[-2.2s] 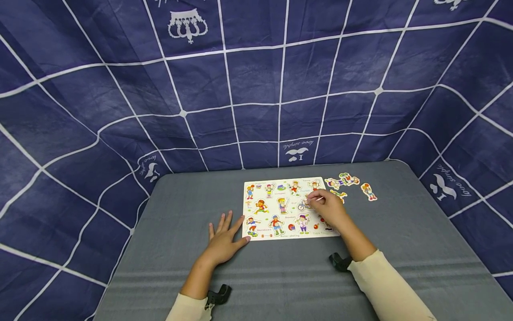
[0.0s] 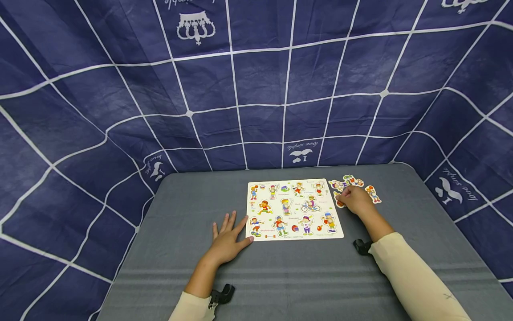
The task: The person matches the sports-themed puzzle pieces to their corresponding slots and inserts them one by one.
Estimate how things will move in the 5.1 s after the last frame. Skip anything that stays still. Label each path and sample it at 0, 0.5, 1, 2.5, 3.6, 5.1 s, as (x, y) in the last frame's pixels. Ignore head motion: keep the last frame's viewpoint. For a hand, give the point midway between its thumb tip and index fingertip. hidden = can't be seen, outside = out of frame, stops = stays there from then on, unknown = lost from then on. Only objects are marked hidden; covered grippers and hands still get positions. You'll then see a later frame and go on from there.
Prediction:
running child puzzle piece: (339, 199) (338, 195) (333, 194) (288, 202) (266, 207) (265, 207)
right hand: (340, 199) (341, 196) (334, 193) (287, 201) (263, 204) (261, 207)

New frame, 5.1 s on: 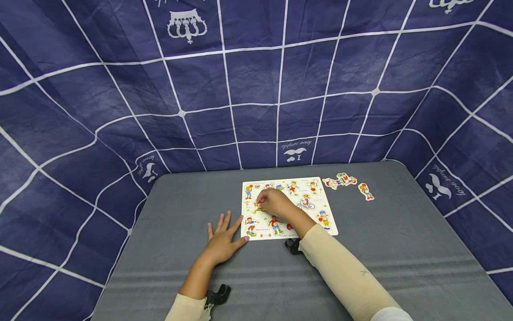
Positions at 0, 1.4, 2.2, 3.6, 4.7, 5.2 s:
right hand: (256, 207) (292, 187) (326, 184) (364, 184) (367, 194) (367, 193)

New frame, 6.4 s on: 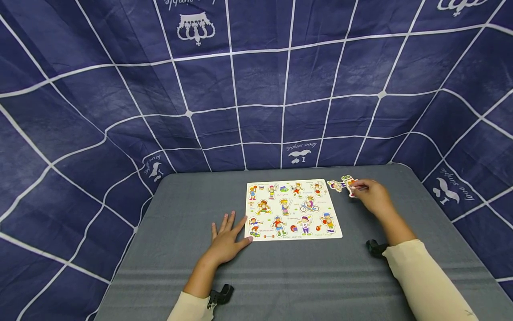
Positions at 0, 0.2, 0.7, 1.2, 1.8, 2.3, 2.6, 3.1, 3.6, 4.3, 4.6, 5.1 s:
basketball player puzzle piece: (353, 188) (349, 187) (332, 187) (318, 186) (301, 187) (287, 190) (279, 190) (270, 191) (258, 191) (253, 191) stops
right hand: (354, 189) (349, 189) (333, 189) (318, 189) (299, 190) (285, 192) (276, 194) (265, 193) (254, 194) (250, 195) stops

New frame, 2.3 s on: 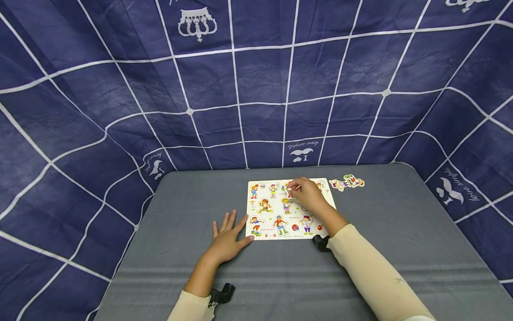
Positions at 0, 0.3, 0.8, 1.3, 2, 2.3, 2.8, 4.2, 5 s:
basketball player puzzle piece: (289, 189) (281, 190) (271, 190) (259, 190) (255, 190) stops
right hand: (287, 192) (278, 193) (267, 193) (255, 193) (251, 194) (251, 193) (251, 193) (267, 180) (287, 179)

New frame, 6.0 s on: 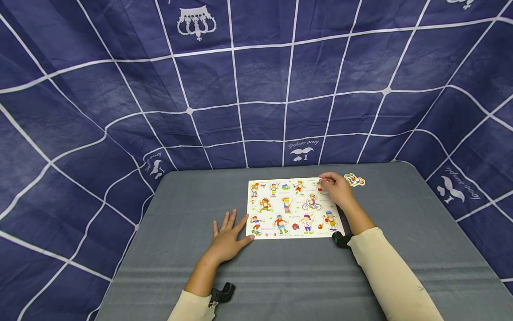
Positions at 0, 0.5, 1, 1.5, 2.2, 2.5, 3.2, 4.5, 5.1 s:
child in purple shorts puzzle piece: (338, 183) (338, 183) (335, 182) (337, 183) (337, 182) (336, 183) (332, 191) (310, 217) (308, 222)
right hand: (320, 179) (332, 179) (336, 182) (341, 184) (339, 185) (338, 185) (331, 194) (309, 219) (305, 225)

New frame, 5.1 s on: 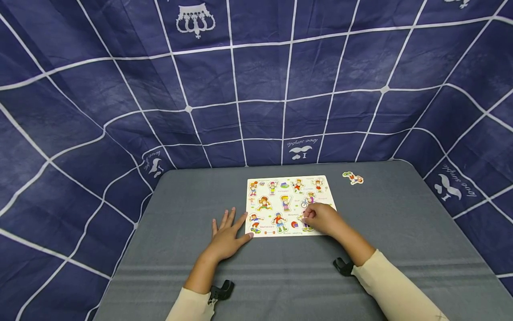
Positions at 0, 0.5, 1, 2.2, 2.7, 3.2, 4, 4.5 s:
right hand: (303, 222) (303, 225) (305, 217) (333, 185) (348, 177) (354, 174) (359, 179) (355, 181)

